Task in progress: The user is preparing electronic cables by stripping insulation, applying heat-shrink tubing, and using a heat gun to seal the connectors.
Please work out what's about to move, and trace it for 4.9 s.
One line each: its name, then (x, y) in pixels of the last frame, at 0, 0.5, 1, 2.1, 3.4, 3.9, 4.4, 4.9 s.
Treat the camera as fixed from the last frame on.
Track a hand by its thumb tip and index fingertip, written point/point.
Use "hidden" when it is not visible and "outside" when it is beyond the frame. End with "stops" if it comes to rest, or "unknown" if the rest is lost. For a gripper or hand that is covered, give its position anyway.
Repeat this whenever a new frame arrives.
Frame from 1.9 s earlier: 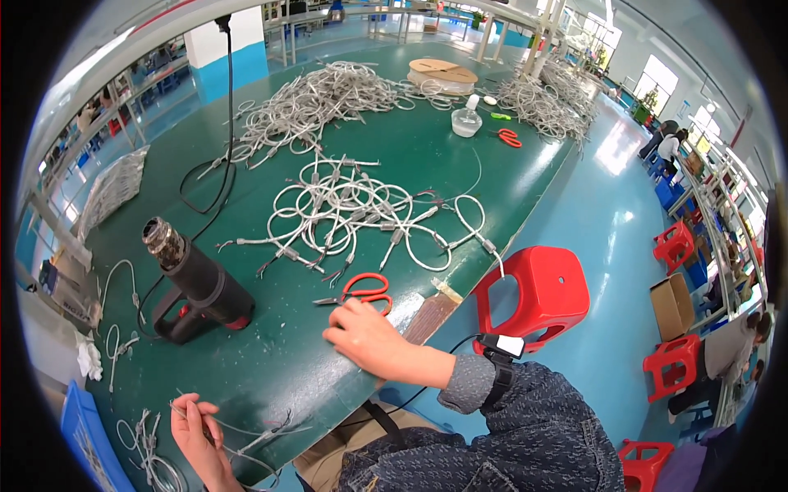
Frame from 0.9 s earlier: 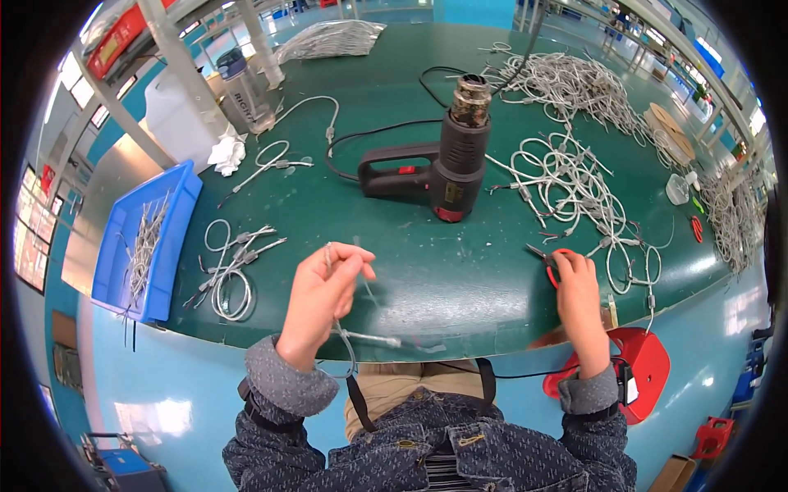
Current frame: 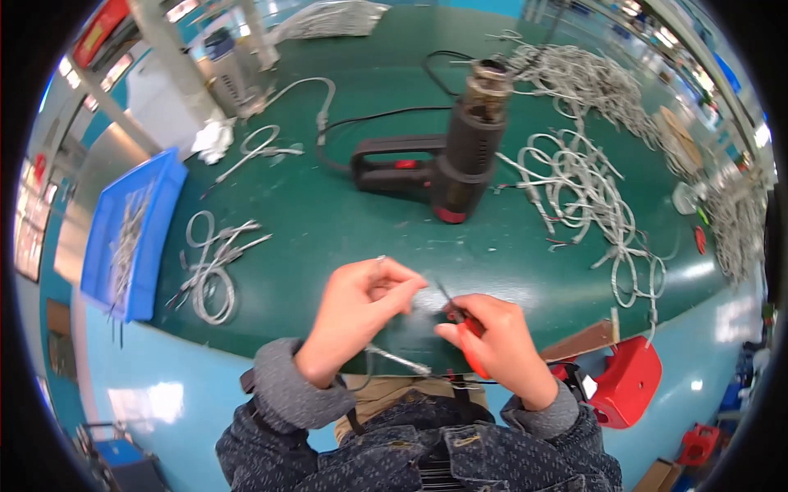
red-handled scissors: (463, 325) (506, 277) (530, 293) stops
grey cable with stripped ends: (373, 352) (301, 276) (288, 429) hidden hidden hidden hidden hidden
short clear heat-shrink tube: (342, 284) (324, 245) (337, 277) stops
long clear heat-shrink tube: hidden hidden hidden hidden (673, 177) (675, 177) (706, 159) (688, 119)
left hand: (413, 284)/(420, 286) (319, 212)/(321, 211) (291, 345)/(321, 335) (640, 314)/(632, 332) (711, 246)/(700, 261) (705, 246)/(696, 263) (709, 243)/(700, 261) (710, 234)/(703, 256)
right hand: (443, 332)/(451, 306) (507, 287)/(509, 264) (598, 347)/(614, 316) (705, 261)/(702, 258) (679, 197)/(680, 191) (681, 193)/(680, 194) (712, 164)/(711, 168) (692, 119)/(689, 123)

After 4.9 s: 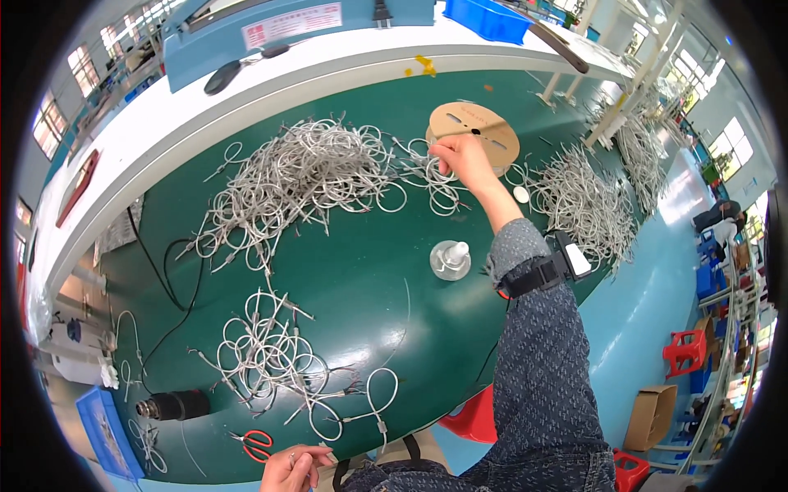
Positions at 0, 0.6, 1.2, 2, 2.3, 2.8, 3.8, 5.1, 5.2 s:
red-handled scissors: (252, 444) (252, 444) (252, 444) (252, 444) (252, 444) (252, 444) (252, 444) (416, 370) (456, 351)
grey cable with stripped ends: hidden (289, 434) (343, 301) (298, 293) (288, 295) (287, 298) (272, 298) (264, 307) (264, 304)
long clear heat-shrink tube: (426, 155) (390, 196) (384, 204) (359, 208) (352, 209) (349, 215) (315, 232) (327, 229) (330, 223)
left hand: (306, 450)/(329, 452) (292, 353)/(316, 365) (370, 232)/(378, 241) (309, 260)/(318, 269) (292, 273)/(301, 281) (285, 283)/(292, 291) (264, 285)/(270, 293) (253, 309)/(261, 315) (253, 314)/(261, 319)
right hand: (432, 150)/(432, 158) (378, 218)/(381, 224) (406, 248)/(408, 244) (465, 180)/(465, 182) (489, 179)/(487, 176) (479, 185)/(475, 166) (505, 157)/(504, 149) (425, 381)/(388, 366) (466, 367)/(434, 351)

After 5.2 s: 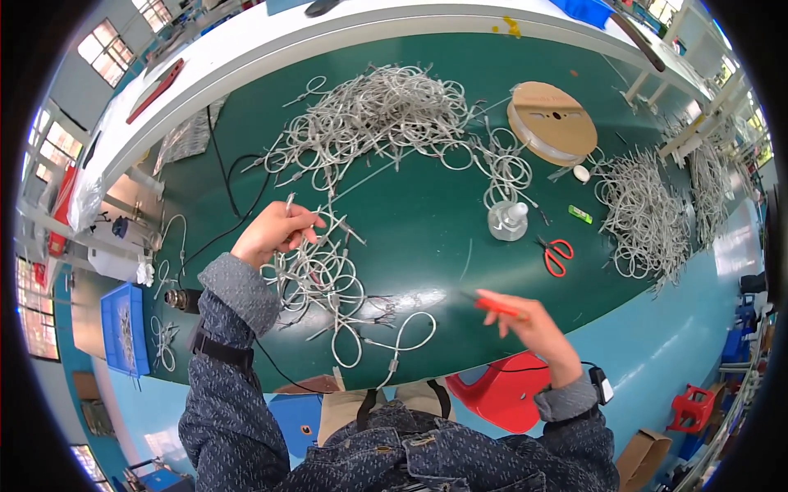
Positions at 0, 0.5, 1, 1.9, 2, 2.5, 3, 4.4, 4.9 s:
red-handled scissors: (495, 305) (584, 262) (545, 152) (511, 134) (512, 133) (517, 134) (520, 195) (227, 419) (205, 394)
grey cable with stripped ends: (325, 214) (341, 221) hidden hidden hidden hidden (334, 307) (188, 421) (172, 407)
long clear heat-shrink tube: (406, 154) (422, 164) (429, 161) (425, 179) (425, 179) (443, 189) (408, 200) (208, 379) (200, 334)
left hand: (312, 220)/(318, 228) (332, 238)/(338, 246) (331, 249)/(334, 260) (329, 267)/(330, 275) (331, 266)/(331, 274) (332, 265)/(332, 274) (346, 274)/(352, 281) (187, 401)/(191, 401) (178, 385)/(181, 388)
right hand: (499, 324)/(475, 298) (587, 264)/(577, 232) (545, 141)/(533, 150) (495, 125)/(505, 134) (496, 125)/(507, 134) (503, 124)/(511, 135) (502, 174)/(497, 176) (223, 433)/(211, 415) (198, 399)/(189, 384)

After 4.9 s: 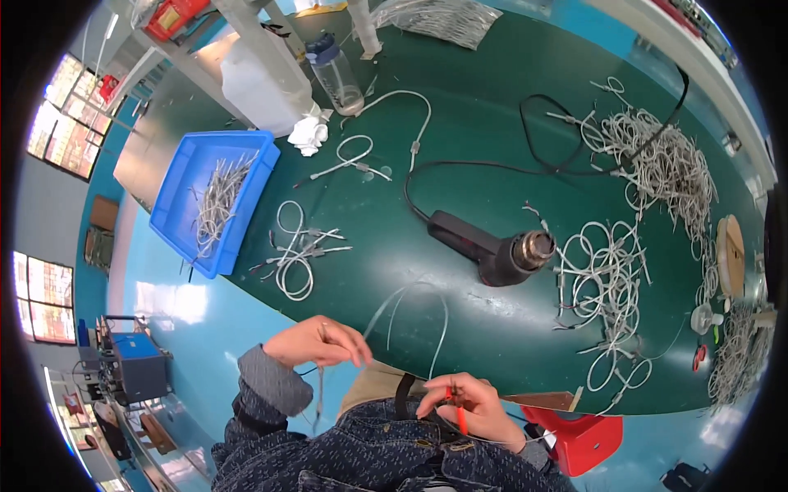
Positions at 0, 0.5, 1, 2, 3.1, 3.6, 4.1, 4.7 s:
red-handled scissors: (457, 405) (409, 438) (420, 431) (445, 394) (384, 394) (472, 368) (465, 351) (471, 357)
grey cable with stripped ends: (319, 394) (349, 429) (325, 418) (345, 219) (330, 412) (364, 356) (372, 377) (350, 358)
long clear heat-shrink tube: (431, 287) (441, 358) (339, 330) (395, 160) (378, 195) stops
left hand: (349, 357)/(356, 365) (387, 412)/(391, 418) (351, 389)/(356, 393) (350, 164)/(347, 163) (367, 371)/(370, 374) (380, 361)/(378, 353) (397, 346)/(396, 328) (360, 331)/(371, 343)
right hand: (436, 412)/(424, 382) (394, 440)/(384, 422) (420, 427)/(413, 403) (438, 390)/(433, 366) (389, 383)/(379, 357) (472, 365)/(470, 343) (468, 355)/(465, 339) (515, 359)/(517, 344)

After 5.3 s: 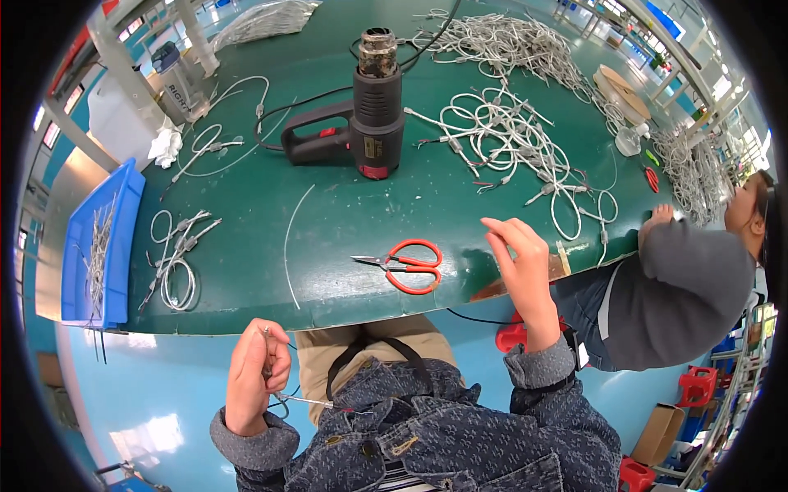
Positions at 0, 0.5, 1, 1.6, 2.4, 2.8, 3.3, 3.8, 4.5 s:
red-handled scissors: (404, 266) (398, 261) (417, 266) (397, 244) (384, 241) (372, 243) (358, 253) (353, 257) (401, 252)
grey cable with stripped ends: (286, 396) (269, 378) (286, 262) (302, 261) (307, 262) (307, 263) (303, 270) (296, 275) (306, 268)
short clear heat-shrink tube: (287, 244) (287, 244) (287, 261) (346, 203) (353, 207) hidden hidden hidden (336, 234)
left hand: (259, 330)/(281, 339) (265, 315)/(272, 312) (305, 209)/(298, 201) (341, 203)/(344, 203) (343, 206)/(351, 206) (341, 212)/(345, 212) (331, 220)/(328, 225) (327, 227)/(326, 230) (339, 216)/(341, 217)
right hand: (494, 238)/(489, 223) (425, 260)/(401, 241) (436, 273)/(418, 247) (392, 252)/(390, 229) (371, 253)/(377, 225) (364, 253)/(369, 223) (355, 253)/(362, 241) (351, 258)/(360, 250) (404, 260)/(413, 241)

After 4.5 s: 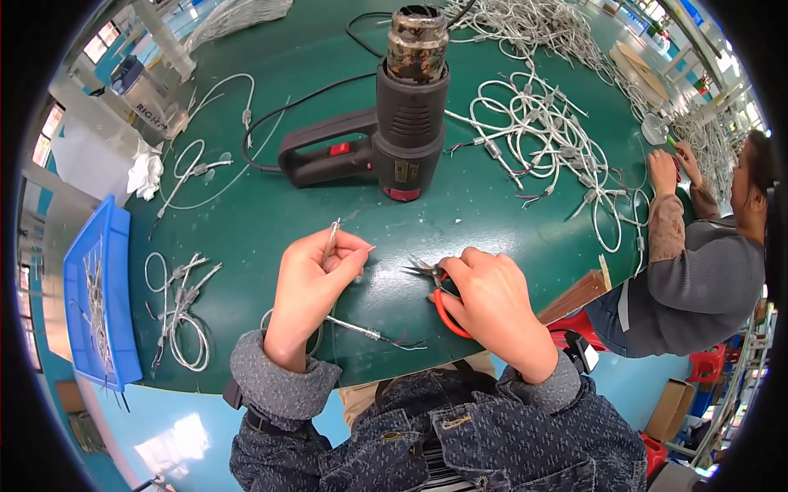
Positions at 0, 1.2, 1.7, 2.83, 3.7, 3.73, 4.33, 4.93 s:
red-handled scissors: (441, 288) (407, 292) (408, 297) (436, 300) (506, 238) stops
grey cable with stripped ends: (332, 321) (332, 322) (340, 325) (346, 331) stops
left hand: (364, 253)/(366, 252) (371, 255)/(373, 254) (372, 264)/(374, 264) (368, 270)/(361, 268) (378, 260)/(372, 258) (379, 259)/(374, 260) (354, 238)/(373, 258) (355, 240)/(372, 256)
right hand: (443, 293)/(452, 271) (393, 303)/(407, 273) (396, 305)/(407, 280) (439, 306)/(453, 284) (435, 271)/(430, 255) (429, 272)/(425, 256) (442, 251)/(444, 243) (417, 269)/(420, 262)

